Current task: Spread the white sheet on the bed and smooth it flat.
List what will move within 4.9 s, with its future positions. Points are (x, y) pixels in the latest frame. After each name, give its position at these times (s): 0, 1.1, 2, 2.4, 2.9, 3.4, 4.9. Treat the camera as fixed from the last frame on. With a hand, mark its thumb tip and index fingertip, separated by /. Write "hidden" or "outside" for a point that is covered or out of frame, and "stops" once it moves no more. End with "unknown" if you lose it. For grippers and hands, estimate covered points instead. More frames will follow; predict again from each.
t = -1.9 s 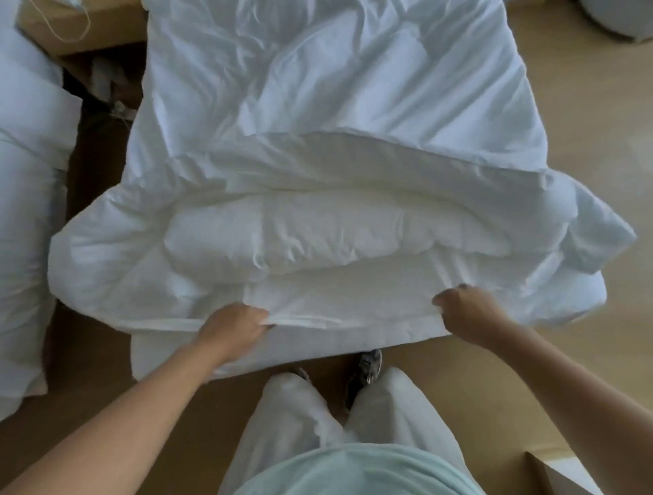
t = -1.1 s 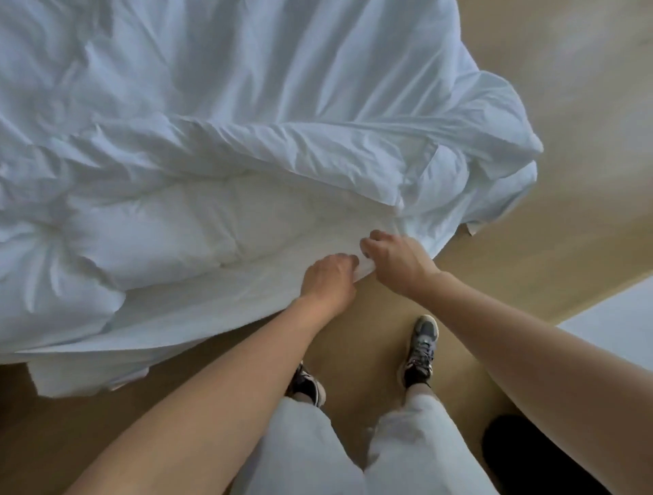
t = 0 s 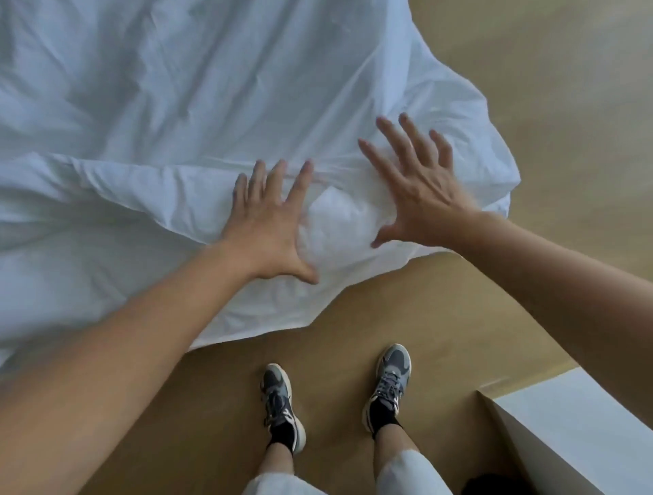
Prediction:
white sheet (duvet in its cover): (214, 143) (208, 120) (209, 108) (215, 98) (207, 106) (190, 162) (117, 110)
left hand: (318, 278)/(306, 160) (296, 157)/(289, 146) (223, 42)/(213, 49) (260, 194)/(248, 129) (184, 248)/(194, 166) (172, 272)/(150, 226) (115, 156)/(114, 158)
right hand: (375, 241)/(369, 142) (405, 245)/(388, 239) (326, 40)/(336, 32) (330, 146)/(358, 109) (319, 232)/(325, 225) (337, 256)/(338, 252) (150, 127)/(167, 125)

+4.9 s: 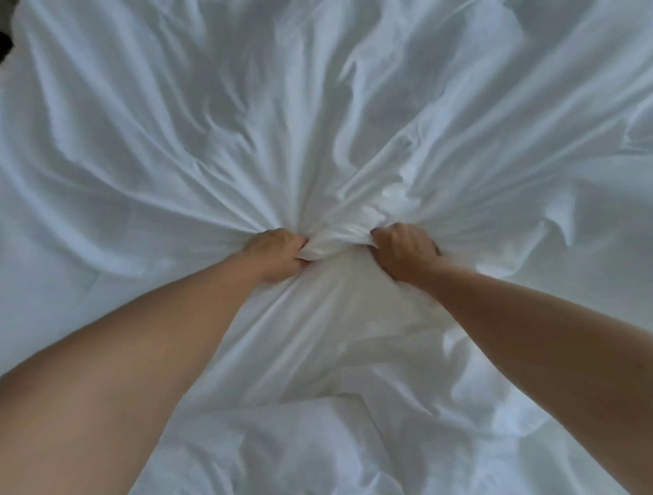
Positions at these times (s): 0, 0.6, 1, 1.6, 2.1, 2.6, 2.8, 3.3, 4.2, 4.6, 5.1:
white sheet (duvet in its cover): (332, 204) (320, 229) (314, 239) (301, 198) (295, 108) (312, 142) (305, 157) (282, 241) (223, 363) (77, 398) (77, 402)
left hand: (316, 261)/(303, 253) (303, 249)/(268, 198) (305, 210)/(287, 162) (284, 168)/(255, 137) (291, 121)/(262, 52) (282, 210)/(262, 166) (253, 289)/(251, 247) (238, 395)/(209, 321) (66, 433)/(38, 425) outside outside
right hand: (370, 241)/(382, 237) (349, 233)/(381, 191) (329, 300)/(364, 260) (351, 155)/(356, 147) (297, 133)/(328, 108) (281, 207)/(313, 173) (260, 201)/(295, 175) (236, 362)/(264, 320) (213, 431)/(243, 414) (158, 388)/(177, 372) outside

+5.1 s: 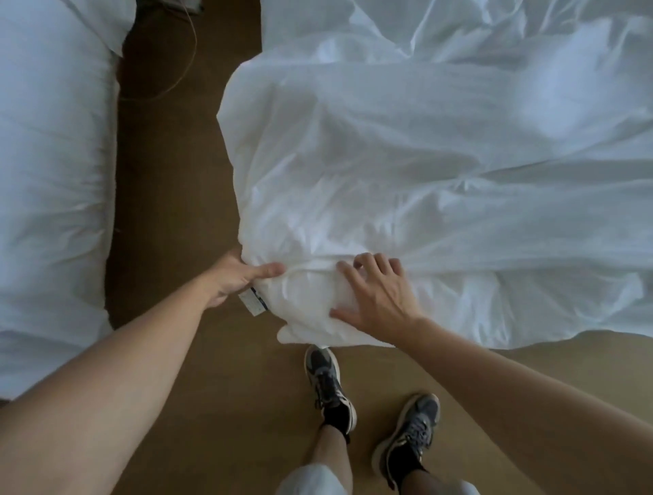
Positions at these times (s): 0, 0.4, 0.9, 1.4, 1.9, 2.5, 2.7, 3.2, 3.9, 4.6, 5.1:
white sheet (duvet in its cover): (449, 153) (426, 167) (402, 215) (369, 235) (446, 214) (499, 199) (512, 184) (443, 125) outside outside outside
left hand: (285, 271)/(274, 253) (263, 303)/(256, 290) (251, 282)/(260, 293) (169, 373)/(164, 373) (305, 309)/(311, 294) (339, 365)/(351, 361) (365, 408)/(362, 396) (275, 227)/(273, 217) outside outside outside
right hand: (333, 313)/(348, 271) (297, 321)/(294, 268) (300, 290)/(298, 256) (278, 308)/(285, 275) (434, 293)/(430, 279) (495, 358)/(486, 350) (460, 389)/(474, 373) (292, 151)/(352, 124) (361, 34)/(377, 94) outside outside

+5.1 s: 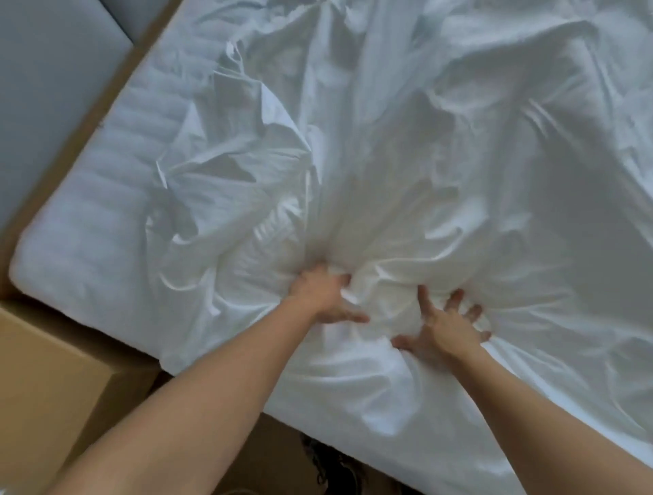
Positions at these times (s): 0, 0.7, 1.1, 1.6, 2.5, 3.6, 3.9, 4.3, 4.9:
white sheet (duvet in its cover): (428, 214) (362, 152) (337, 146) (251, 101) (245, 104) (420, 182) (487, 226) (632, 316) (553, 322)
left hand: (365, 313)/(347, 272) (268, 194)/(240, 168) (282, 217)/(261, 216) (38, 147)/(60, 152) (61, 85)/(52, 96) (296, 302)/(320, 269) (377, 347)/(397, 305) (474, 410)/(489, 332) (445, 451)/(468, 370)
right hand: (390, 339)/(424, 282) (285, 158)/(342, 172) (326, 188)/(330, 202) (125, 108)/(132, 127) (161, 72)/(213, 60) (393, 252)/(444, 245) (478, 337)/(533, 348) (535, 416)/(598, 403) (449, 429)/(489, 398)

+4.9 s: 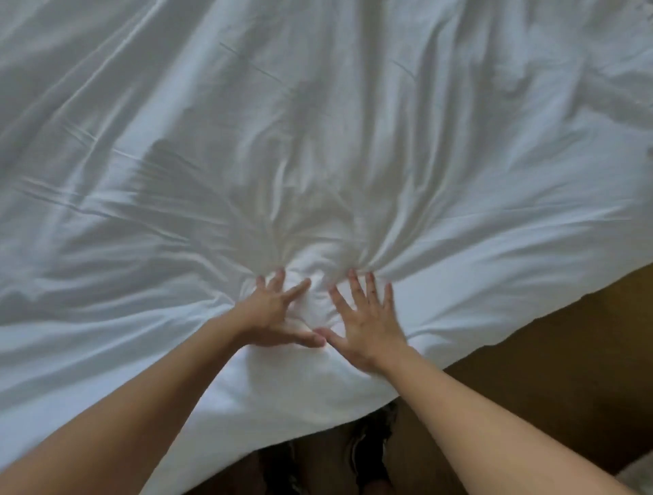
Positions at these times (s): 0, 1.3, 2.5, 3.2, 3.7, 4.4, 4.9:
white sheet (duvet in its cover): (306, 194) (240, 279) (506, 169) (580, 85) (619, 78) (574, 120) (520, 127)
left hand: (323, 343)/(307, 276) (238, 490)/(262, 468) (545, 316)/(557, 264) (631, 214)/(615, 150) (634, 176)/(609, 150) (628, 201)/(619, 169) (630, 190)/(574, 150)
right hand: (316, 327)/(332, 279) (381, 382)/(387, 400) outside/(588, 264) outside outside outside (616, 187)/(612, 143)

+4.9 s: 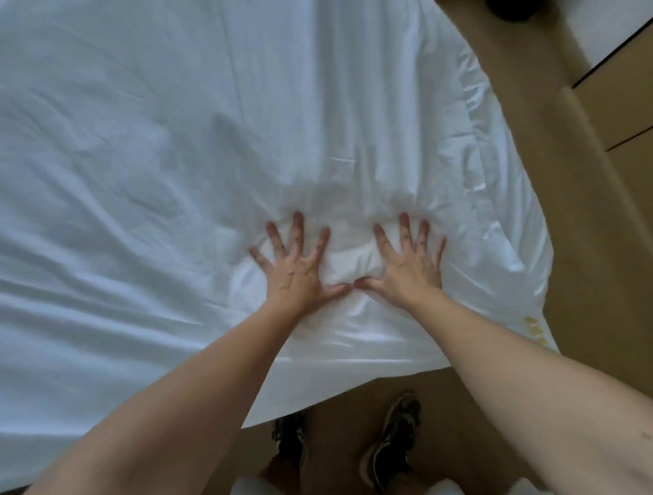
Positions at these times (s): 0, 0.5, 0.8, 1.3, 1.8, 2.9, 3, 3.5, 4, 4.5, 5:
white sheet (duvet in its cover): (245, 194) (293, 103) (294, 56) outside outside outside outside outside outside outside outside
left hand: (355, 287)/(323, 226) (396, 116)/(356, 94) (391, 82)/(354, 69) outside outside outside outside outside outside outside outside
right hand: (352, 277)/(379, 223) (401, 122)/(435, 85) (399, 84)/(435, 66) (358, 7)/outside outside outside outside outside outside outside outside

